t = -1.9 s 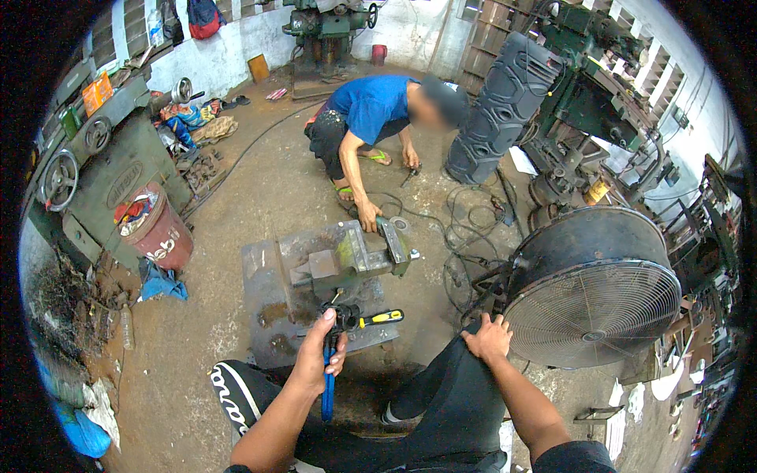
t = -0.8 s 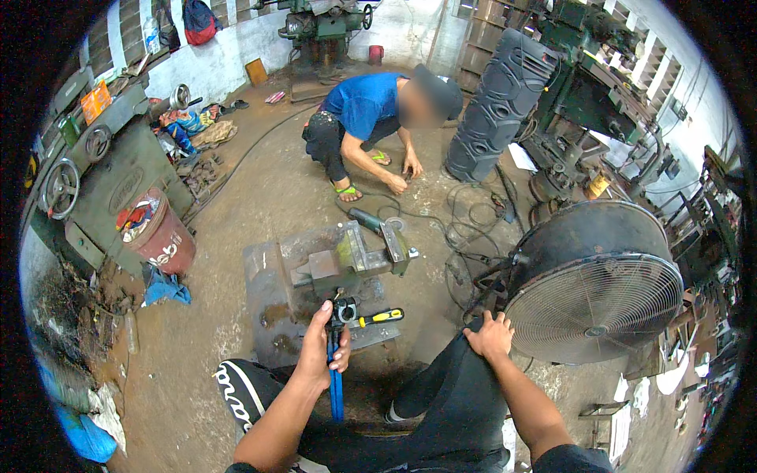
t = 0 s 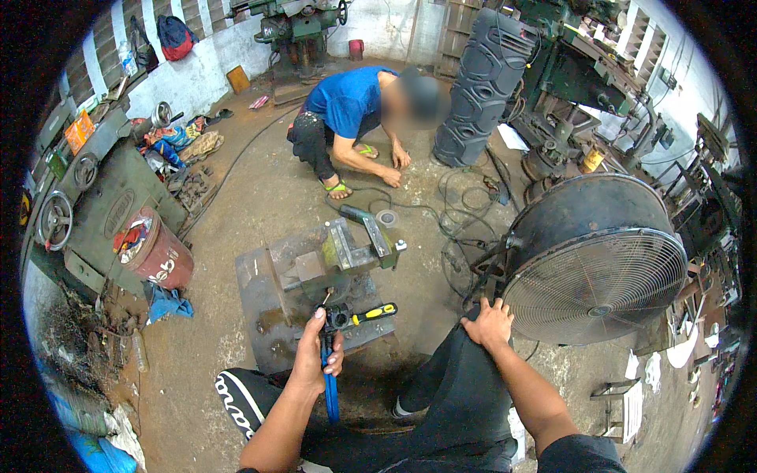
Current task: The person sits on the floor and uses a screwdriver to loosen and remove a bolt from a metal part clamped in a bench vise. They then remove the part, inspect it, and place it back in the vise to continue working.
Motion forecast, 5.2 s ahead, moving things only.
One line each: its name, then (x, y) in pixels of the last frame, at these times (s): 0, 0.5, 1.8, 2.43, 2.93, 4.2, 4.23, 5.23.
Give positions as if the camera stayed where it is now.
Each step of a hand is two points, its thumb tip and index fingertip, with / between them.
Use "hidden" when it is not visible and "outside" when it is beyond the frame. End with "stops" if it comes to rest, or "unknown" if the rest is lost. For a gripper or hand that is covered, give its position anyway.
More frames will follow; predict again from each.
left hand: (316, 309)/(334, 348) (312, 310)/(333, 349) (314, 312)/(331, 350) (311, 311)/(333, 352) (313, 313)/(331, 351) (295, 309)/(327, 351) (296, 308)/(329, 350) (302, 310)/(330, 355)

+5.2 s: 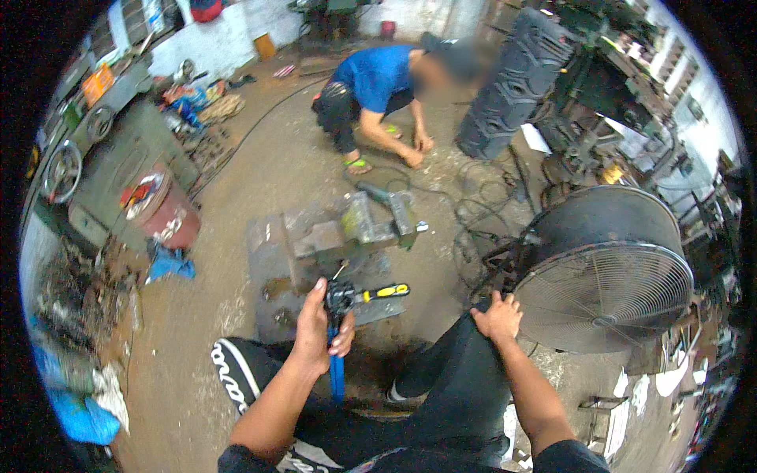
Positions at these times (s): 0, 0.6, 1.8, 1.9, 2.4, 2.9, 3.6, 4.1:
blue-handled pliers with black metal joint: (336, 328) (338, 327) (330, 331) (327, 329) (328, 322) (321, 319) (321, 321) (327, 319)
left hand: (317, 279)/(340, 330) (316, 282)/(346, 329) (295, 289)/(339, 343) (292, 289)/(338, 343) (294, 286)/(349, 319) (288, 276)/(336, 325) (294, 272)/(331, 330) (299, 271)/(337, 326)

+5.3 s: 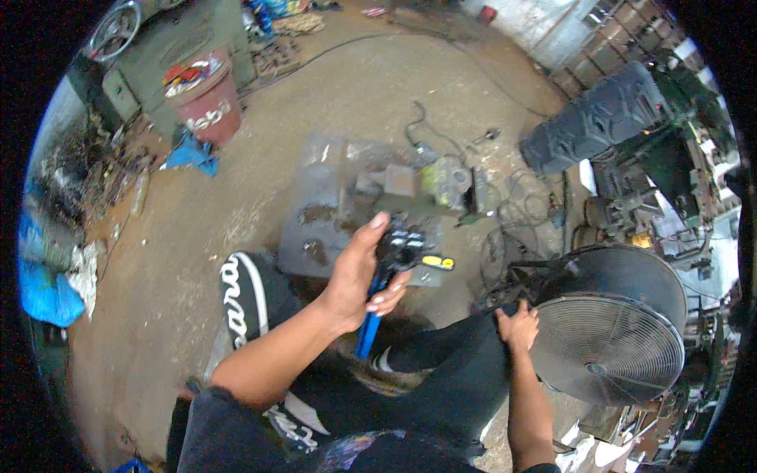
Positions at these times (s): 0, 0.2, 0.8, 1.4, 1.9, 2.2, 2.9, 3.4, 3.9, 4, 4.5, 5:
blue-handled pliers with black metal joint: (386, 274) (383, 271) (375, 272) (383, 269) (351, 229) (347, 219) (373, 226) (382, 232) (383, 227) (383, 228) (361, 210) (365, 233)
metal file with yellow-black handle: (431, 261) (431, 261) (431, 261) (431, 261) (392, 262) (406, 283) (387, 353) (366, 348) (370, 330) (377, 329) (386, 343) (404, 353)
left hand: (374, 212)/(393, 287) (360, 204)/(384, 280) (357, 204)/(374, 278) (373, 215)/(395, 273) (322, 201)/(370, 208) (324, 187)/(357, 200) (364, 191)/(376, 210) (376, 194)/(383, 213) (375, 186)/(386, 218) (373, 182)/(388, 215) (348, 156)/(360, 198) (360, 168)/(389, 204)
right hand: (498, 312)/(524, 301) (497, 311)/(523, 302) (494, 312)/(519, 303) (496, 310)/(521, 297) (414, 268)/(424, 253) (443, 298)/(451, 298) (445, 396)/(444, 354) (443, 396)/(439, 351) (438, 391)/(436, 343) (444, 391)/(440, 344) (432, 400)/(427, 362) (430, 398)/(433, 363)

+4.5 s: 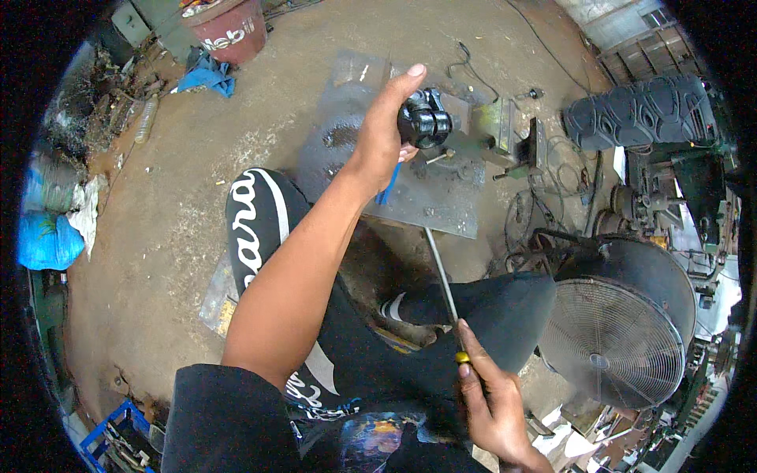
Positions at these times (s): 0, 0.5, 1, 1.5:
blue-handled pliers with black metal joint: (416, 132) (421, 161) (403, 159) (401, 163)
metal file with yellow-black handle: (451, 310) (452, 317) (431, 319) (427, 325)
left hand: (412, 65)/(416, 119) (427, 81)/(454, 131) (390, 68)/(437, 127) (391, 69)/(433, 122)
right hand: (460, 371)/(461, 326) (451, 364)/(459, 324) (436, 360)/(445, 319) (431, 361)/(440, 319)

